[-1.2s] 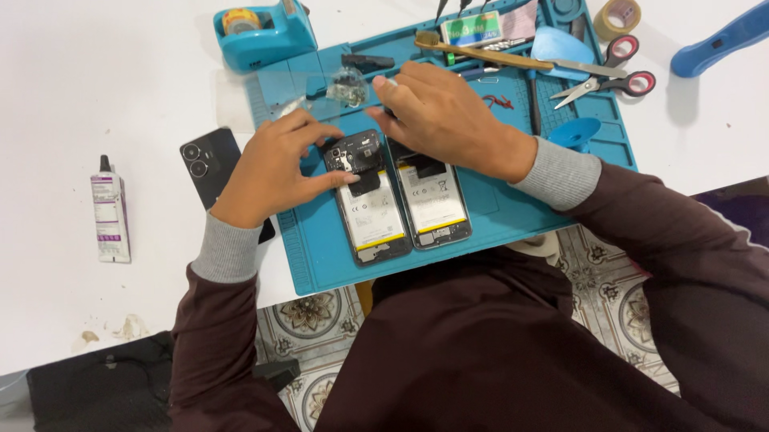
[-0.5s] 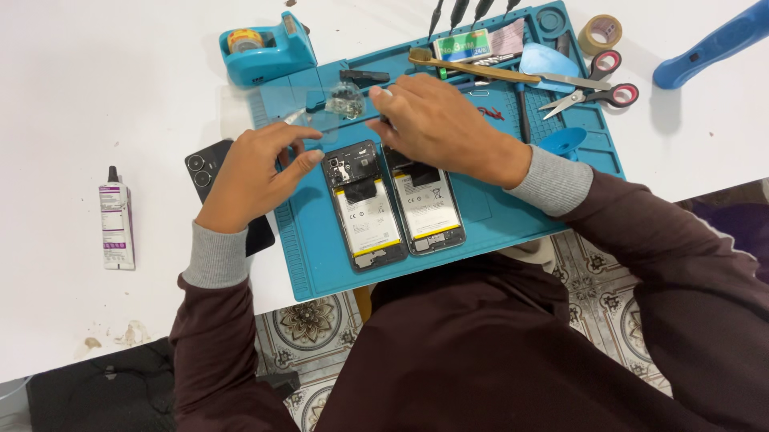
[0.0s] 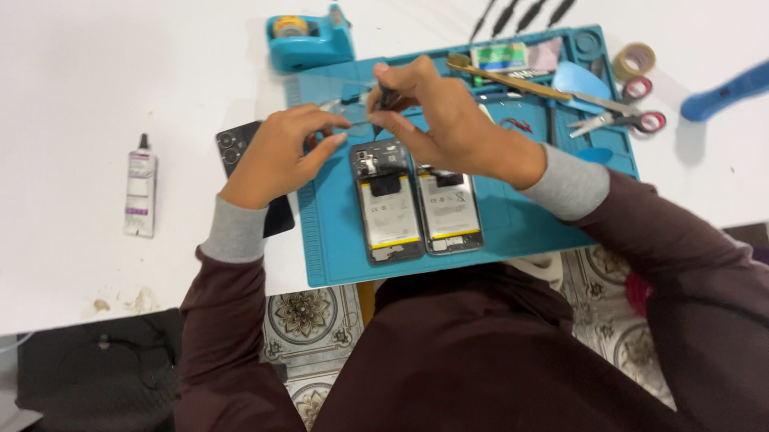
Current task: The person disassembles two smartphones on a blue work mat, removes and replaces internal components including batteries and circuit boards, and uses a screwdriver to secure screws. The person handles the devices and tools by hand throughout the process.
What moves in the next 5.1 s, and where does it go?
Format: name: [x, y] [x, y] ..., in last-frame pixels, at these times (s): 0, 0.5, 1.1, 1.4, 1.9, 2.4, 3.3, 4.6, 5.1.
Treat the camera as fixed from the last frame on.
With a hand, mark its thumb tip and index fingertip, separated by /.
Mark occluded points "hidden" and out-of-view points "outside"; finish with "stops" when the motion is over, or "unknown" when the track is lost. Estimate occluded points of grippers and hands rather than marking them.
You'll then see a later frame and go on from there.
small black precision screwdriver: [384, 104] [363, 108] [366, 112] [364, 113] [363, 115] [361, 122] [362, 126] hidden [360, 120]
left hand: [341, 140]/[345, 127] [349, 158]/[345, 135] [351, 163]/[348, 144] [350, 163]/[347, 145] [348, 164]/[347, 147] [349, 163]/[347, 145] [349, 161]/[351, 146] stops
right hand: [380, 122]/[378, 78] [359, 112]/[368, 78] [358, 124]/[360, 89] [357, 127]/[357, 93] [354, 127]/[355, 93] [357, 135]/[357, 101] [359, 138]/[356, 100] [346, 155]/[329, 127] [357, 131]/[351, 98]

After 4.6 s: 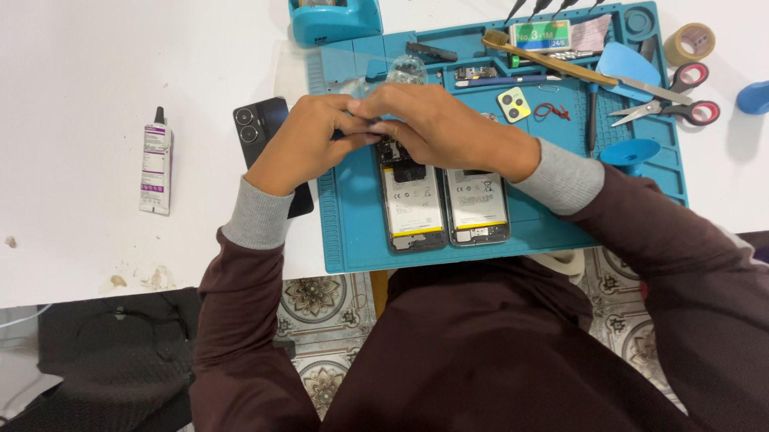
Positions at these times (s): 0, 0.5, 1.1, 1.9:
small black precision screwdriver: hidden [390, 100] [371, 114] [388, 100]
right hand: [373, 138]/[358, 106] [385, 112]/[383, 76] [381, 132]/[366, 96] [387, 103]/[390, 73]

